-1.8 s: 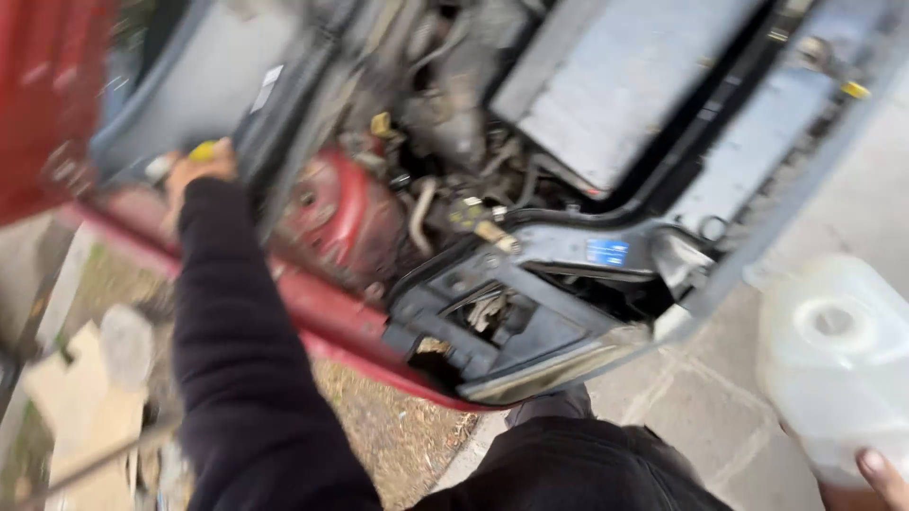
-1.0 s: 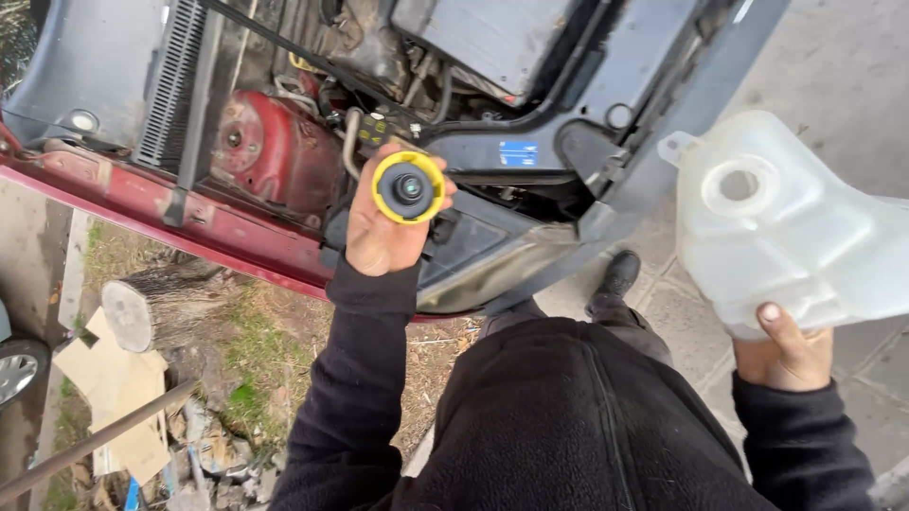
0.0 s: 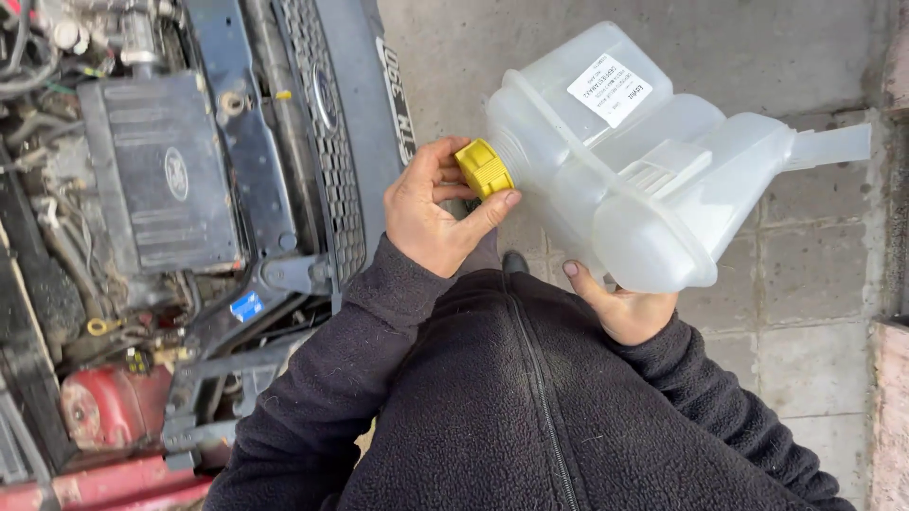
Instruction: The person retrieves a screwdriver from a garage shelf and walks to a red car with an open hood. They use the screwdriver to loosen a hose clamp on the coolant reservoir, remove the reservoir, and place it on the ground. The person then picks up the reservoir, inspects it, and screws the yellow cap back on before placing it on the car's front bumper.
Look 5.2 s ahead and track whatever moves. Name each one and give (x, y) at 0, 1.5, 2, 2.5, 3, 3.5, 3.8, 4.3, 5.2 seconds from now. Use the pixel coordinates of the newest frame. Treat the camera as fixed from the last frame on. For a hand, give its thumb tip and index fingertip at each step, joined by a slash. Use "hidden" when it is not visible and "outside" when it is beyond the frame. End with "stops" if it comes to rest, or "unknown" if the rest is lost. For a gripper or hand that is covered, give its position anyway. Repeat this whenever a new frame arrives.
translucent white coolant reservoir: (646, 163) outside outside outside outside outside outside outside outside
yellow screw cap: (484, 169) outside outside outside outside outside outside outside outside
left hand: (515, 195)/(467, 141) outside outside outside outside outside outside outside outside
right hand: (571, 265)/(596, 228) outside outside outside outside outside outside outside outside

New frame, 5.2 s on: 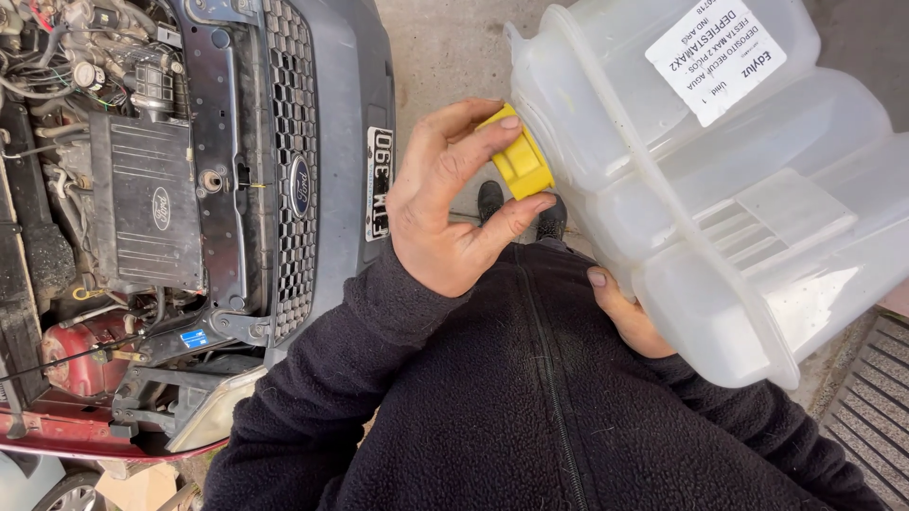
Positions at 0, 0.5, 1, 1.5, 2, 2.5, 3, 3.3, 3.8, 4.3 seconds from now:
translucent white coolant reservoir: (710, 185) (702, 178) (710, 166) (711, 160) (708, 166) (684, 150) (663, 128) (630, 98) (591, 44) outside
yellow screw cap: (517, 153) (510, 150) (516, 149) (516, 152) (511, 158) (504, 150) (480, 126) (440, 93) (395, 28) outside
left hand: (548, 206)/(505, 127) (533, 193)/(485, 99) (534, 188)/(496, 105) (538, 197)/(510, 103) (516, 194)/(490, 100) (525, 213)/(480, 86) (504, 170)/(460, 84) (465, 130)/(423, 52) (414, 65)/(399, 2) outside
right hand: (593, 279)/(621, 226) (589, 275)/(617, 224) (589, 272)/(600, 233) (591, 268)/(607, 234) (589, 268)/(611, 230) (585, 263)/(614, 226) (569, 245)/(592, 215) (537, 221)/(554, 187) (497, 170)/(518, 131) (535, 13)/outside

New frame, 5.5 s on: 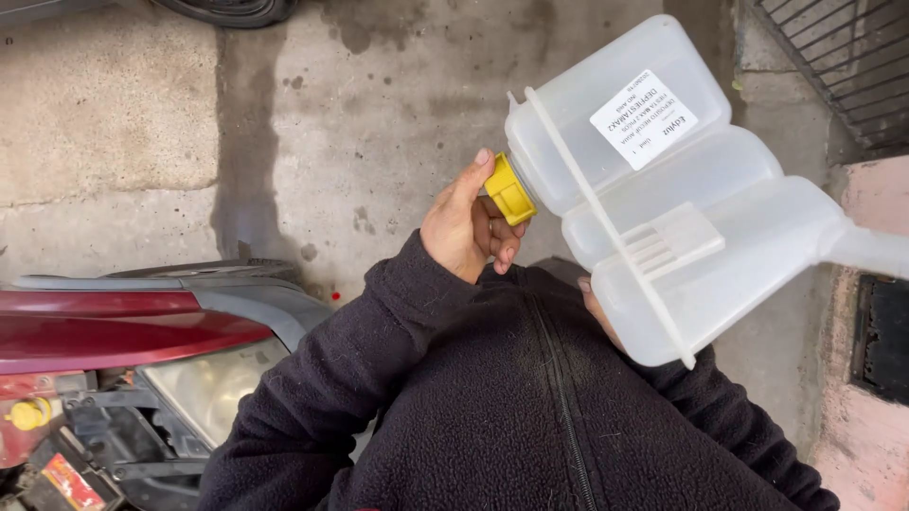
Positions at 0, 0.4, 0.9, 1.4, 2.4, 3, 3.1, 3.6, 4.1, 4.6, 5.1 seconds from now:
translucent white coolant reservoir: (660, 199) (650, 65) outside outside outside outside outside outside outside outside outside
yellow screw cap: (508, 190) (491, 26) outside outside outside outside outside outside outside outside outside
left hand: (478, 154)/(514, 185) (511, 52)/outside outside outside outside outside outside outside outside outside outside
right hand: (585, 292)/(591, 275) (570, 167)/(583, 133) outside outside outside outside outside outside outside outside outside

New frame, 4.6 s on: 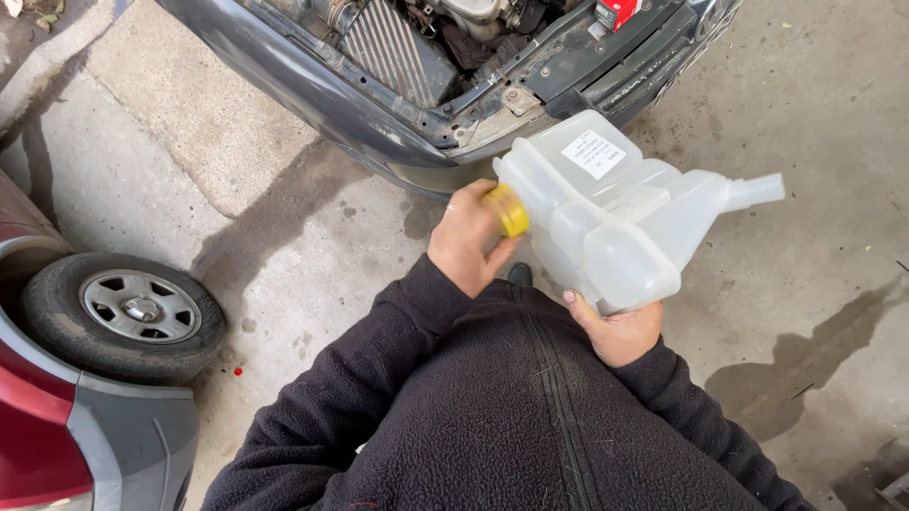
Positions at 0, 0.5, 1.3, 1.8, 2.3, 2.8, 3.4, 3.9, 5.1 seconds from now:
translucent white coolant reservoir: (604, 213) (600, 218) (599, 225) (594, 226) (590, 225) (593, 225) (592, 226) (589, 226) (579, 226)
left hand: (517, 236)/(499, 188) (521, 233)/(492, 185) (509, 248)/(520, 207) (504, 248)/(508, 199) (519, 241)/(485, 194) (519, 243)/(490, 190) (519, 245)/(490, 189) (514, 247)/(487, 191) (506, 241)/(484, 197)

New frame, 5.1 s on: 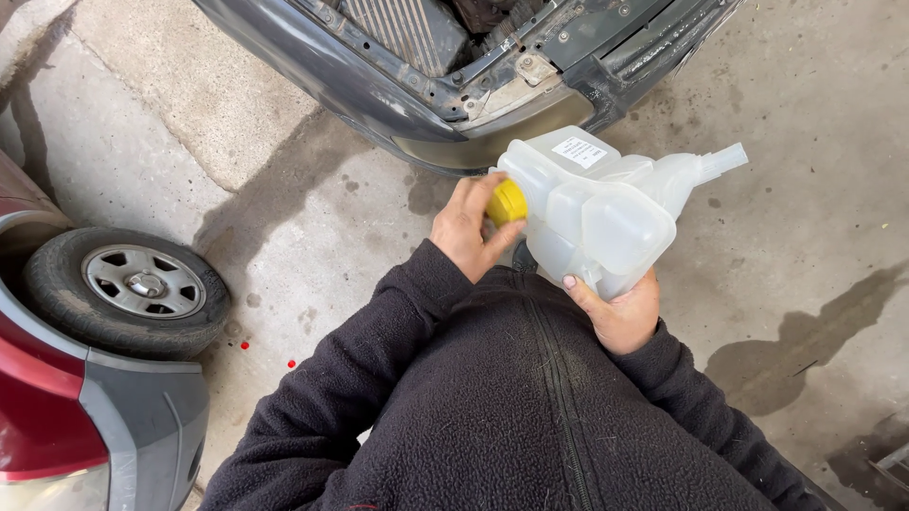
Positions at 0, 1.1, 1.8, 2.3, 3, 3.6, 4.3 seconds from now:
translucent white coolant reservoir: (596, 210) (576, 162) (578, 145) (590, 162) (726, 43) (751, 10) (686, 14)
yellow screw cap: (506, 203) (486, 151) (489, 131) (501, 137) (628, 56) (662, 17) (594, 56)
left hand: (519, 226)/(496, 178) (505, 167)/(478, 128) (497, 159)/(484, 95) (518, 166)/(502, 102) (644, 70)/(610, 32) (669, 47)/outside (596, 82)/(588, 29)
right hand: (570, 279)/(594, 241) (542, 229)/(573, 193) (536, 215)/(567, 178) (553, 221)/(589, 185) (714, 114)/(735, 73) (742, 78)/(760, 40) (686, 86)/(704, 38)

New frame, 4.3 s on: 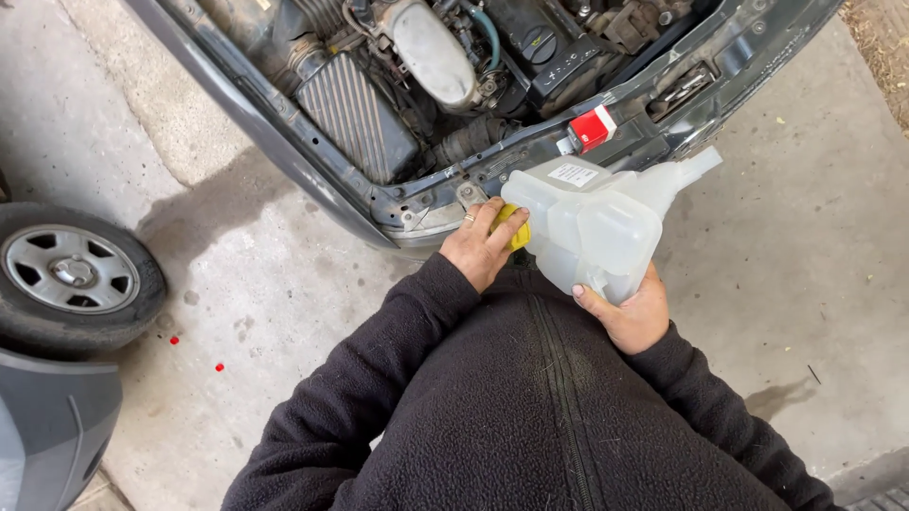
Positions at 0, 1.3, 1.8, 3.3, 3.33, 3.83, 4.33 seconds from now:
left hand: (512, 248)/(511, 204) (519, 254)/(509, 205) (519, 246)/(489, 201) (521, 254)/(508, 208) (520, 255)/(514, 208) (514, 256)/(520, 213) (520, 251)/(494, 203)

